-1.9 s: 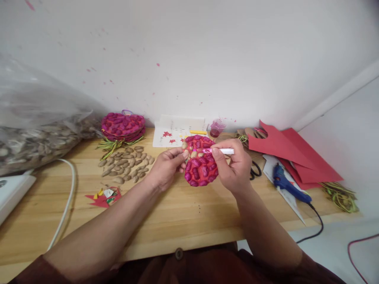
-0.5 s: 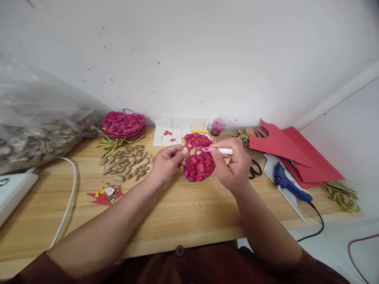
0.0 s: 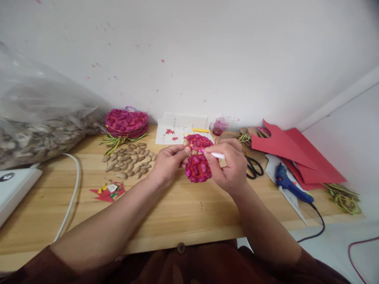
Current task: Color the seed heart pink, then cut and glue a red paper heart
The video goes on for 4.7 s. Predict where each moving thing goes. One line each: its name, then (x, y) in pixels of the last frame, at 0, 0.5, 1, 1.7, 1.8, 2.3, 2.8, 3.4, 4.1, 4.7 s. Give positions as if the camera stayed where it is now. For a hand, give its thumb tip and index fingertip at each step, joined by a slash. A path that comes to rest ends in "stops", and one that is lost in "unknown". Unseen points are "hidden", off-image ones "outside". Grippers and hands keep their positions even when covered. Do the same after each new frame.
white-handled paintbrush: (212, 155) (211, 153) (216, 149) (220, 147) (222, 147) (220, 148) (218, 149) (219, 148) (210, 152) (210, 153)
right hand: (209, 154)/(207, 153) (208, 154)/(206, 153) (212, 151)/(211, 150) (218, 148)/(217, 147) (219, 148)/(218, 147) (218, 149)/(216, 148) (217, 149)/(215, 149) (216, 149)/(214, 148) (209, 153)/(207, 152) (209, 154)/(207, 153)

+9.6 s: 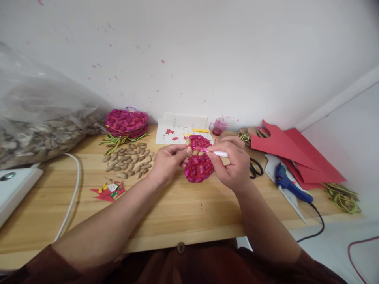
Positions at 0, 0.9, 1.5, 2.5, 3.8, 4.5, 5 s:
pink painted seed heart: (198, 159) (199, 157) (200, 156) (197, 149) (193, 151) (195, 153) (196, 153)
white-handled paintbrush: (212, 151) (216, 148) (220, 149) (231, 142) (230, 118) (220, 135) (220, 136)
right hand: (212, 152)/(209, 151) (215, 150)/(213, 147) (220, 150)/(218, 147) (233, 144)/(233, 140) (227, 116)/(229, 120) (222, 129)/(223, 133) (222, 133)/(222, 135)

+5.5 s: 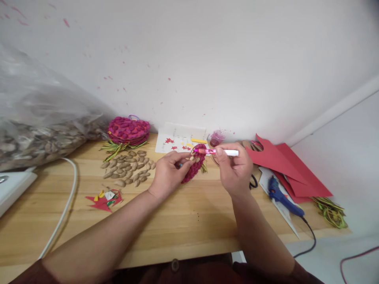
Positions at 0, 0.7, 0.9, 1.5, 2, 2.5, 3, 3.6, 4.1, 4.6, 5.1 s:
white-handled paintbrush: (217, 151) (219, 154) (215, 156) (220, 150) (212, 155) (208, 158) (207, 158) (204, 157) (210, 155) stops
right hand: (218, 151)/(217, 151) (218, 154)/(218, 152) (214, 157)/(215, 155) (222, 149)/(222, 149) (211, 156)/(212, 154) (207, 159)/(207, 158) (206, 160)/(205, 157) (205, 159)/(203, 156) (208, 157)/(206, 155) stops

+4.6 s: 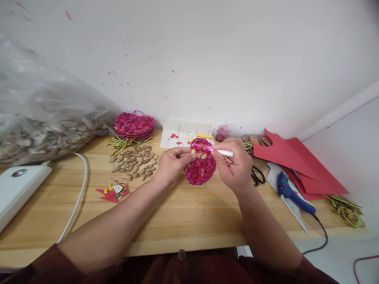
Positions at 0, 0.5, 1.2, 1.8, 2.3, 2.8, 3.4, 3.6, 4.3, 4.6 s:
white-handled paintbrush: (216, 150) (216, 150) (212, 153) (216, 153) (220, 151) (223, 148) (223, 150) (225, 150) (227, 149) (223, 149)
right hand: (213, 152)/(211, 149) (214, 152)/(212, 149) (211, 155)/(209, 153) (214, 154)/(212, 151) (217, 152)/(216, 149) (219, 151)/(217, 148) stops

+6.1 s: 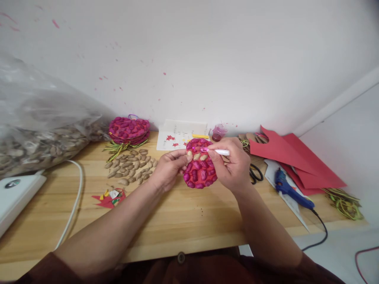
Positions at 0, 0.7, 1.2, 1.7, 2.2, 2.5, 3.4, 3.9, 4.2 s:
pink painted seed heart: (200, 163) (201, 164) (200, 163) (201, 165) (201, 165) (202, 166) (197, 154) stops
left hand: (197, 157)/(192, 154) (197, 158)/(192, 154) (198, 158)/(193, 155) (199, 163)/(196, 161) (200, 166)/(197, 164) (199, 159)/(197, 165) (193, 152)/(188, 163) stops
right hand: (211, 151)/(209, 150) (211, 152)/(210, 150) (212, 152)/(210, 150) (208, 152)/(205, 150) (207, 150)/(205, 150) (207, 150)/(205, 150) (219, 146)/(219, 146) (214, 149)/(213, 149) (219, 146)/(217, 145)

